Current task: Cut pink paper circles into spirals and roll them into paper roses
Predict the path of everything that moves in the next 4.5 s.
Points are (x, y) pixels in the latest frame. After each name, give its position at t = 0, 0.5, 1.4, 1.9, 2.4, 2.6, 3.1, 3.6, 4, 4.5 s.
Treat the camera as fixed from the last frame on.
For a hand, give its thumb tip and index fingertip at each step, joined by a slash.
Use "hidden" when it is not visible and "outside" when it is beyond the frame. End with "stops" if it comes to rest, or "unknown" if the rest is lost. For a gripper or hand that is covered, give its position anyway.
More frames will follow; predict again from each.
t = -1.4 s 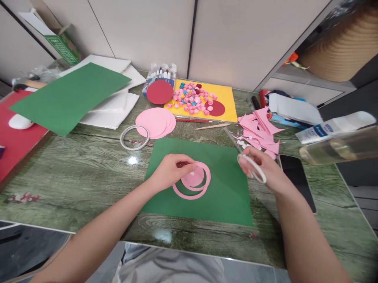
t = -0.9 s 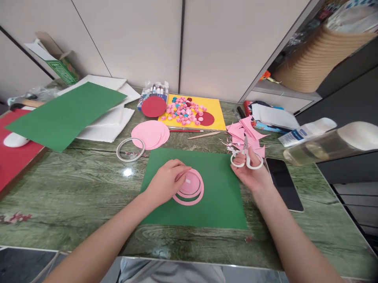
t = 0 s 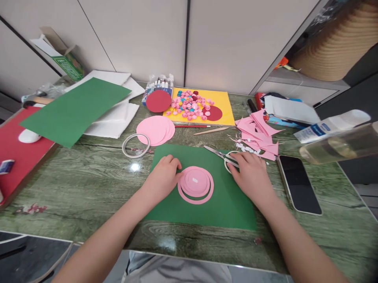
pink paper spiral: (196, 184) (195, 186) (196, 186) (196, 187) (201, 188) (200, 189) (200, 189) (199, 189) (200, 191) (200, 192)
left hand: (181, 172)/(180, 171) (184, 172)/(185, 170) (181, 172)/(185, 172) (182, 172)/(187, 171) (182, 174)/(188, 169) (182, 175)/(187, 169) (182, 175)/(188, 173) (181, 172)/(187, 169) (189, 174)/(190, 169) (189, 174)/(189, 176)
right hand: (231, 164)/(230, 156) (208, 193)/(196, 187) (208, 196)/(202, 194) (208, 196)/(201, 193) (215, 173)/(209, 173) (214, 174)/(208, 173) (210, 178)/(209, 178) stops

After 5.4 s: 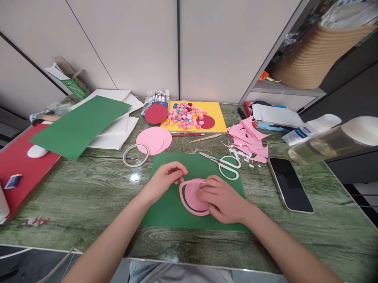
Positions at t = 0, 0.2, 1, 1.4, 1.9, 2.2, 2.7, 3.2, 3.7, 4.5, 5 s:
pink paper spiral: (196, 196) (194, 190) (195, 188) (200, 192) (201, 194) (202, 193) (203, 194) (202, 194) (201, 194) (200, 187) (202, 191)
left hand: (184, 172)/(187, 175) (185, 174)/(189, 175) (184, 177)/(186, 177) (185, 178)/(186, 175) (188, 179)/(188, 175) (189, 177)/(194, 172) (191, 179)/(198, 174) (188, 178)/(192, 176) (188, 179)/(191, 179) (186, 170)/(186, 165) (184, 171)/(185, 167)
right hand: (209, 201)/(201, 203) (206, 201)/(194, 195) (205, 199)/(197, 196) (206, 189)/(197, 185) (207, 189)/(198, 186) (207, 186)/(200, 186) (207, 186)/(201, 187) (208, 186)/(201, 186) (207, 186)/(200, 186) (204, 186)/(200, 181) (210, 208)/(209, 208)

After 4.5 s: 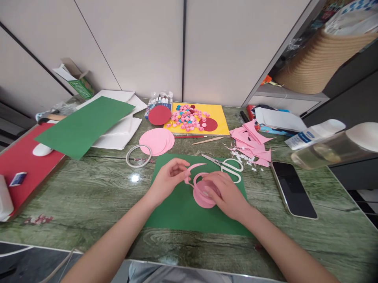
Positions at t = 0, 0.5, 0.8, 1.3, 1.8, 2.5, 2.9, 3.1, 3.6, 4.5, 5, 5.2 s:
pink paper spiral: (203, 189) (205, 194) (200, 192) (193, 183) (197, 183) (199, 186) (202, 186) (201, 186) (199, 184) stops
left hand: (190, 172)/(189, 167) (187, 173)/(188, 169) (189, 175)/(190, 174) (186, 171)/(187, 170) (194, 178)/(194, 175) (197, 179)/(197, 178) (198, 185)/(202, 187) (201, 186)/(203, 187) stops
right hand: (207, 189)/(203, 183) (213, 211)/(212, 211) (208, 213)/(199, 206) (211, 200)/(201, 194) (214, 180)/(207, 176) (209, 181)/(208, 172) (217, 176)/(211, 173) (212, 178)/(211, 180) (210, 184)/(208, 190) (207, 185)/(206, 188) stops

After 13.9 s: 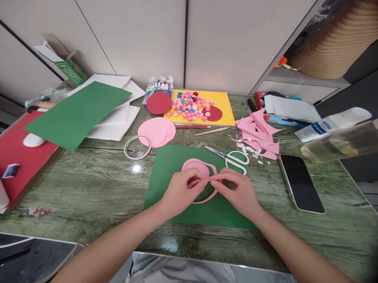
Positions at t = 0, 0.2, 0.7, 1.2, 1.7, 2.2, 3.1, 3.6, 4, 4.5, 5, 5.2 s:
left hand: (207, 182)/(206, 185) (207, 182)/(206, 186) (207, 183)/(206, 187) (207, 183)/(208, 186) (207, 183)/(209, 186) (207, 183)/(208, 186) (206, 184)/(209, 184) (207, 186)/(211, 185) (211, 188)/(212, 187) (213, 192)/(215, 189) (213, 189)/(216, 189) (213, 188)/(216, 188)
right hand: (212, 182)/(208, 181) (212, 182)/(208, 182) (211, 184)/(210, 184) (213, 181)/(208, 181) (214, 182)/(209, 182) (213, 182)/(208, 182) (212, 183)/(213, 185) (211, 184)/(215, 187) (210, 186)/(216, 189) (211, 187)/(219, 188) stops

